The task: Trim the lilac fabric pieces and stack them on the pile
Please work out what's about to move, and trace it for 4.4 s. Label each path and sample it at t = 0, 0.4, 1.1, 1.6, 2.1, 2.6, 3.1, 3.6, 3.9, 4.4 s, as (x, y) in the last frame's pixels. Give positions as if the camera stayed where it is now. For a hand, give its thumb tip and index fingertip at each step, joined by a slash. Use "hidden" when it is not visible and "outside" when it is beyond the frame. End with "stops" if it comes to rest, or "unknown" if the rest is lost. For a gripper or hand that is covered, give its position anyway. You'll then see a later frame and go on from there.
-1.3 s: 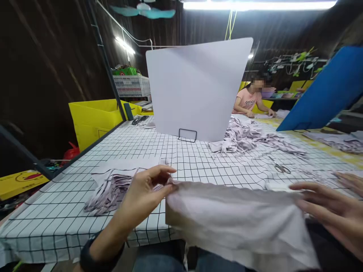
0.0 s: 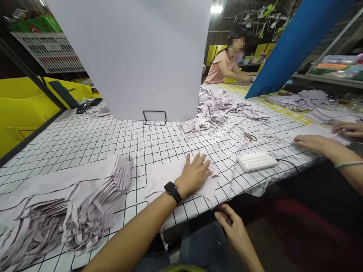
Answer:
left hand: (212, 171)/(211, 162) (215, 181)/(216, 168) (214, 180)/(216, 168) (238, 200)/(241, 193) (225, 212)/(228, 216) (198, 179)/(199, 182) (199, 176)/(199, 182) (199, 176)/(198, 182) (200, 177)/(199, 184) (195, 185)/(198, 183)
right hand: (215, 210)/(214, 208) (228, 235)/(227, 248) outside (272, 245)/(263, 236) (227, 205)/(224, 201) (205, 183)/(206, 191) (202, 175)/(206, 185) (201, 174)/(205, 181) (198, 173)/(208, 184) (205, 190)/(209, 196)

